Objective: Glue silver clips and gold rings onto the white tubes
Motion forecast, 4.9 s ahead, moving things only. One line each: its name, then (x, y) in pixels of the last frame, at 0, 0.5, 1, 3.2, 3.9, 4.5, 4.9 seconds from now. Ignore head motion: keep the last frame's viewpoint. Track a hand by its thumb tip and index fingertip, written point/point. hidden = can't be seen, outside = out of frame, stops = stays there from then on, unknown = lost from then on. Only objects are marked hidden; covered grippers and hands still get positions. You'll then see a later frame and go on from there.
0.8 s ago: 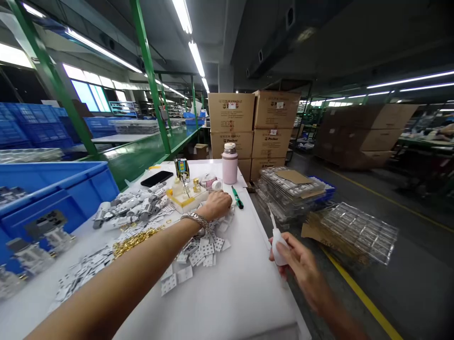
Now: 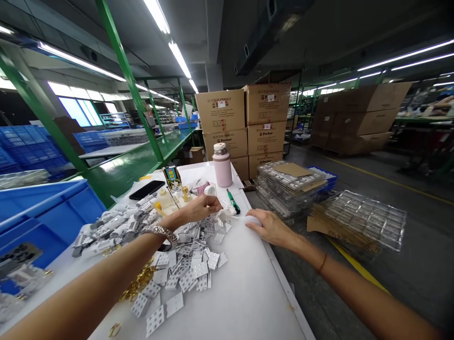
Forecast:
white glue squeeze bottle: (253, 222) (245, 214) (260, 212) hidden hidden outside outside
left hand: (222, 211)/(222, 208) (224, 214)/(224, 211) (219, 212)/(220, 207) outside outside outside outside
right hand: (245, 224)/(245, 220) (239, 217)/(238, 214) (254, 216)/(252, 214) unknown

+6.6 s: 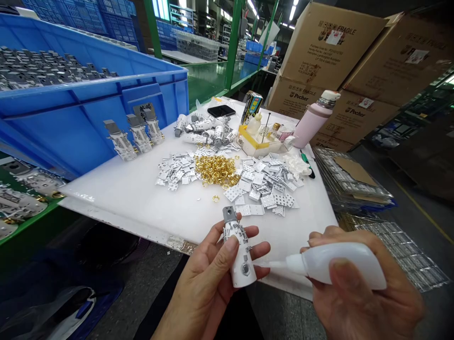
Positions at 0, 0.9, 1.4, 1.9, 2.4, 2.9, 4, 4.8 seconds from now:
white glue squeeze bottle: (339, 265) (348, 278) (344, 278) (323, 236) (315, 219) (306, 227) stops
white tube with gray top: (239, 249) (238, 249) (237, 249) (236, 249) (198, 242) (184, 241) (205, 249) (215, 257)
small gold ring: (216, 198) (216, 198) (216, 198) (216, 198) (216, 198) (216, 198) (247, 237) (247, 243)
left hand: (242, 234)/(240, 218) (238, 233)/(239, 217) (238, 233)/(238, 217) (237, 235)/(236, 216) (201, 233)/(199, 211) (185, 235)/(181, 208) (201, 240)/(204, 213) (207, 242)/(215, 216)
right hand: (334, 254)/(324, 245) (346, 272)/(324, 260) (334, 269)/(319, 259) unknown

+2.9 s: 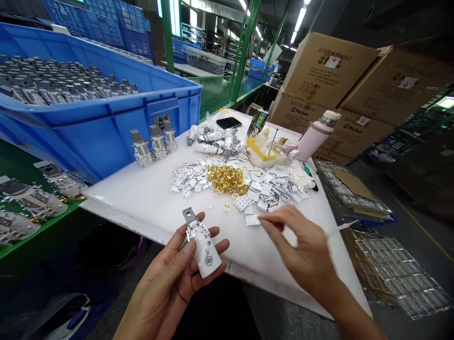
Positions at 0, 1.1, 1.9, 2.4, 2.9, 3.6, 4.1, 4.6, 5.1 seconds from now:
white tube with gray top: (202, 246) (224, 254) (234, 262) (232, 247) stops
small gold ring: (227, 207) (261, 244) (261, 250) (249, 266) (250, 263) (247, 261) (249, 261) stops
left hand: (206, 240)/(197, 214) (222, 244)/(221, 219) (228, 247)/(231, 223) (234, 251)/(226, 221) (236, 253)/(224, 227) (237, 252)/(223, 231) (239, 247)/(228, 226) (239, 246)/(230, 225) (240, 249)/(226, 229)
right hand: (265, 225)/(258, 224) (263, 252)/(257, 240) (267, 260)/(263, 249) (258, 279)/(250, 268) (258, 273)/(251, 262) (255, 270)/(246, 265) (257, 269)/(248, 262) (260, 270)/(247, 248) (258, 271)/(247, 254)

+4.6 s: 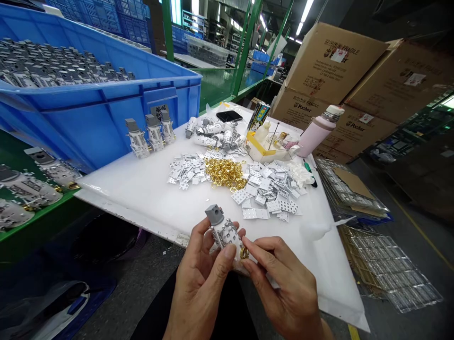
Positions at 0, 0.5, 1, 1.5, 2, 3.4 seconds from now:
white tube with gray top: (227, 235) (226, 238) (230, 239) (225, 236) (228, 236) (209, 219)
small gold ring: (244, 252) (245, 254) (249, 256) (246, 250) (244, 253) (216, 237)
left hand: (233, 238)/(225, 217) (234, 241)/(222, 222) (238, 244)/(225, 223) (233, 243)/(218, 225) (232, 236)/(218, 212) (224, 229)/(205, 197)
right hand: (254, 262)/(242, 240) (252, 264)/(241, 247) (257, 264)/(250, 258) (252, 258)/(248, 256) (253, 261)/(248, 246) (322, 97)/(317, 109)

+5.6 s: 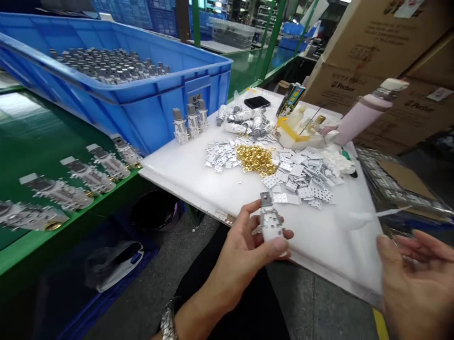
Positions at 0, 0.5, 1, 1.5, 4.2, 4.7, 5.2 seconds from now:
white glue squeeze bottle: (356, 220) (356, 220) (386, 223) (409, 253) (408, 285) (421, 287) (435, 290)
white tube with gray top: (272, 225) (272, 221) (274, 219) (281, 222) (283, 221) (283, 221) (286, 225)
small gold ring: hidden (265, 239) (267, 236) (276, 241) (276, 238) (275, 235) hidden
left hand: (290, 239)/(269, 205) (271, 213)/(267, 198) (275, 211)/(269, 197) (285, 210)/(274, 198) (279, 212)/(278, 199) (281, 212)/(279, 201) (280, 212)/(285, 203)
right hand: (372, 235)/(409, 225) (352, 223)/(355, 224) (390, 224)/(381, 232) (413, 241)/(387, 234) (395, 274)/(378, 262) unknown

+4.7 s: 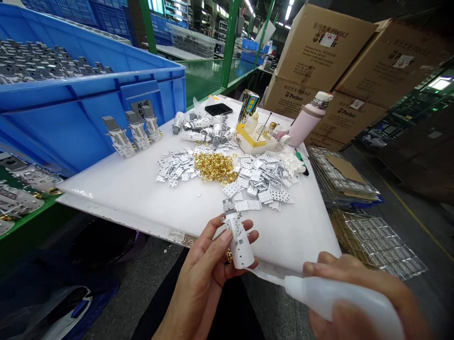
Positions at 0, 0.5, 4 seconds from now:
white glue squeeze bottle: (349, 291) (358, 292) (313, 210)
white tube with gray top: (238, 237) (240, 242) (167, 245)
left hand: (233, 228)/(235, 214) (233, 229)/(240, 216) (167, 242)/(166, 218)

